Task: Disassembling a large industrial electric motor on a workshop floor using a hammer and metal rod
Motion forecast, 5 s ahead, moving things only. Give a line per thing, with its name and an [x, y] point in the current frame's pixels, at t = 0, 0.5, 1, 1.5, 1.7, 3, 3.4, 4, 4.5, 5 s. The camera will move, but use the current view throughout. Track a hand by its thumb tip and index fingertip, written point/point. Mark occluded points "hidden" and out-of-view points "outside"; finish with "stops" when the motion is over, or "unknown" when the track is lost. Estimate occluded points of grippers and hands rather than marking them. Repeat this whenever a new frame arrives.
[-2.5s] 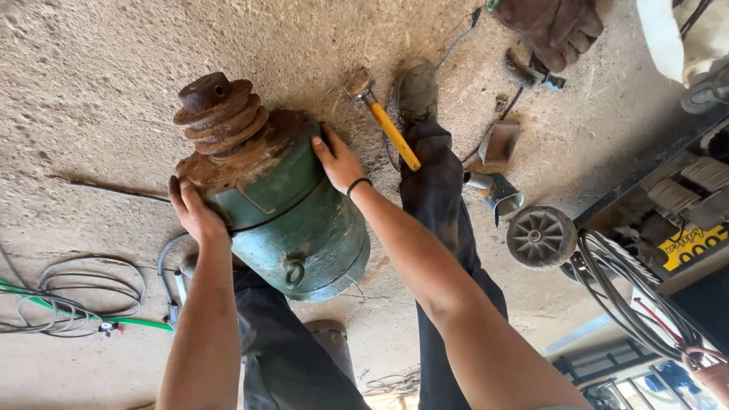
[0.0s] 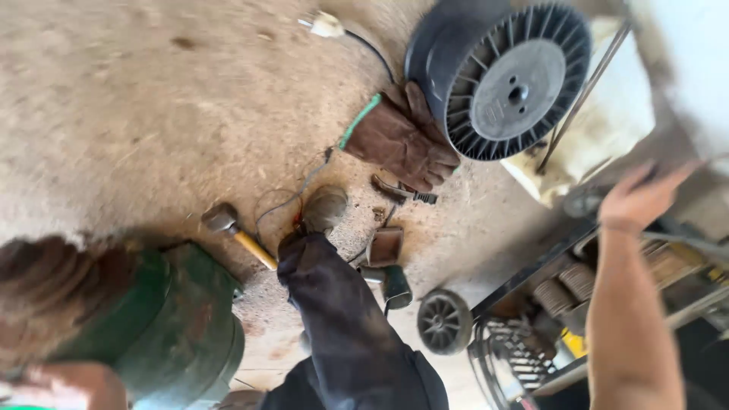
green electric motor with rusty pulley: [142, 325] outside stops
left hand: [33, 357]/outside outside outside outside outside outside outside outside outside outside
right hand: [640, 167]/[670, 158] outside outside outside outside outside outside outside outside outside

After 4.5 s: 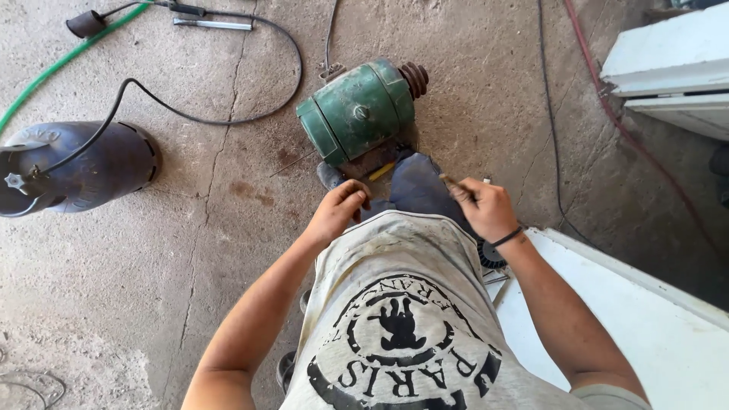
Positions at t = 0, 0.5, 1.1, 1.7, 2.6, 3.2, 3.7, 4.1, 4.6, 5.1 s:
green electric motor with rusty pulley: [358, 112] [358, 112] [381, 60] [357, 57] [357, 90] [351, 96] [342, 108] [358, 96] [354, 97] [353, 112]
long rusty metal rod: [473, 202] [526, 210] [544, 61] [520, 80] [483, 33] stops
left hand: [362, 195]/[369, 199] [396, 142]/[402, 143] [424, 10]/[414, 8] [394, 24]/[393, 20] [375, 64]/[371, 57] [380, 85]/[370, 80] [364, 98]/[349, 95] [382, 102]/[371, 97] [395, 87]/[384, 86] [390, 60]/[378, 63]
right hand: [452, 189]/[454, 197] [515, 217]/[515, 228] [510, 82]/[512, 83] [496, 100]/[498, 103] [482, 77]/[487, 55] [488, 75]/[499, 58] unknown

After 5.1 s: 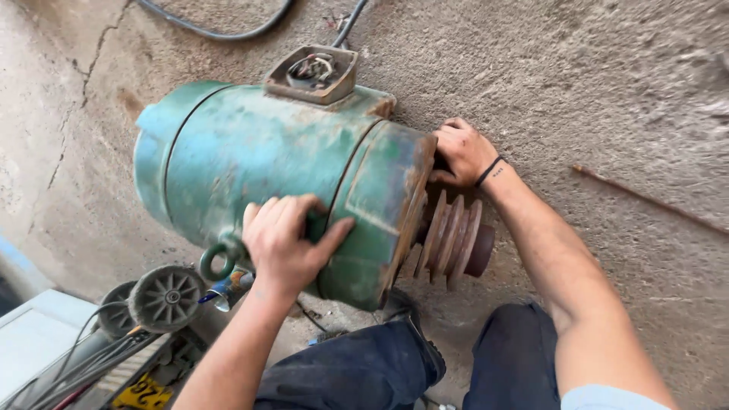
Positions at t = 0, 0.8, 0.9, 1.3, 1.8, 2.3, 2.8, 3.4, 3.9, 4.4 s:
green electric motor with rusty pulley: [290, 188] [244, 234] [253, 234] [259, 225] [283, 212] [264, 209] [260, 211] [259, 208] [214, 240] [213, 189]
left hand: [356, 219]/[321, 211] [347, 213]/[327, 205] [356, 223]/[340, 216] [361, 222]/[336, 203] [177, 247]/[176, 243] [145, 207]/[166, 194] [156, 223]/[182, 206] [160, 216]/[180, 201] [106, 220]/[104, 213] [133, 168]/[115, 157]
right hand: [426, 178]/[431, 142] [387, 243]/[397, 161] [391, 238]/[401, 157] [405, 209]/[412, 143] [402, 222]/[415, 147] [383, 238]/[400, 163] [373, 242]/[393, 158] [370, 239]/[385, 159] [372, 250]/[385, 155] [378, 221]/[398, 128]

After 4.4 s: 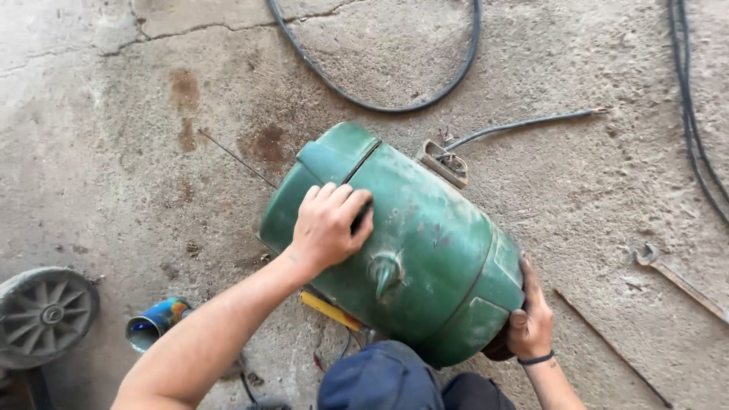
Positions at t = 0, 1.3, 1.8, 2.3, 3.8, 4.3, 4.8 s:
green electric motor with rusty pulley: [393, 245] [405, 223] [400, 227] [395, 231] [419, 264] [415, 261] [425, 254]
left hand: [368, 208]/[366, 196] [347, 243]/[351, 233] unknown

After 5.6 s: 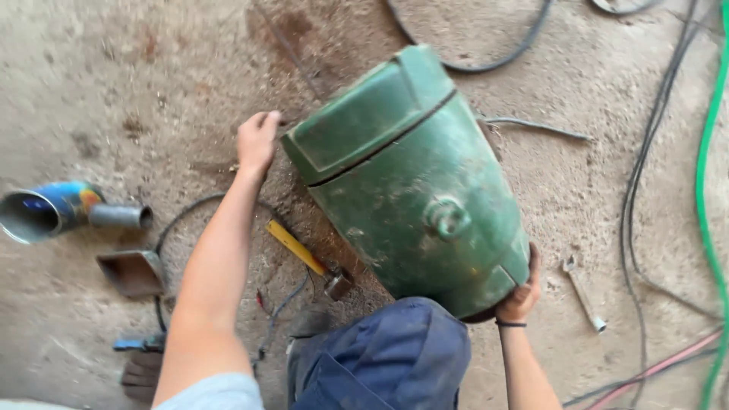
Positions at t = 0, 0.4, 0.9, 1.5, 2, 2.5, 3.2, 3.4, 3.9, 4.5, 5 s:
green electric motor with rusty pulley: [416, 194] [409, 160] [458, 172] [483, 173] [488, 174] [506, 172] [502, 176] [505, 172] [500, 174] [496, 172] [493, 173]
long rusty metal rod: [497, 297] [497, 297] [497, 297] [497, 297] [497, 297] [498, 307] [512, 313] [509, 307] [519, 318] [541, 324] [519, 300]
left hand: [276, 115]/[282, 121] [468, 234]/[464, 225] [518, 251]/[518, 234] [522, 255]/[524, 233] [512, 247]/[521, 230] stops
right hand: [523, 284]/[529, 239] [508, 251]/[516, 208] [501, 247]/[522, 210] [501, 254]/[527, 216] [510, 259]/[529, 219] [495, 308]/[504, 306] [522, 315]/[523, 311] [521, 310]/[522, 307] [524, 315]/[525, 311] [546, 315]/[549, 313] [522, 288]/[519, 283]

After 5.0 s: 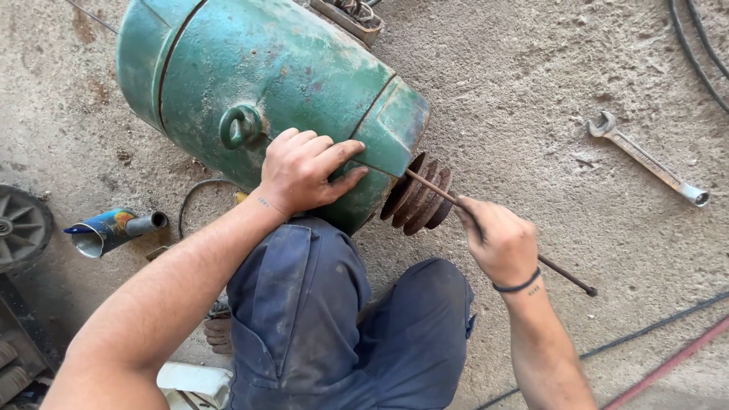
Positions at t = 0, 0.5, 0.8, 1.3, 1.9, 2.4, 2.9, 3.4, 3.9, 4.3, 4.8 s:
green electric motor with rusty pulley: [270, 97] [259, 103] [257, 100] [256, 106] [252, 107] [253, 106] [251, 110] [244, 111] [228, 111] [196, 122] [210, 111]
long rusty metal rod: [484, 222] [462, 205] [477, 210] [428, 185] [426, 194] [402, 179] [399, 176] [392, 181] [383, 188] hidden hidden
left hand: [361, 165]/[360, 144] [355, 164]/[352, 145] [351, 159]/[348, 143] [351, 165]/[350, 149] [348, 162]/[345, 148] [347, 164]/[344, 149] [346, 164]/[342, 150] [343, 164]/[339, 148] [335, 172]/[331, 157] [282, 216]/[287, 217] outside
right hand: [464, 208]/[460, 203] [427, 191]/[435, 162] [529, 254]/[539, 238] [453, 193]/[451, 191] [455, 207]/[450, 207] [403, 190]/[415, 173] [401, 183]/[411, 177] [404, 183]/[410, 177] [393, 188]/[406, 189] [420, 180]/[426, 188] [505, 200]/[505, 186]

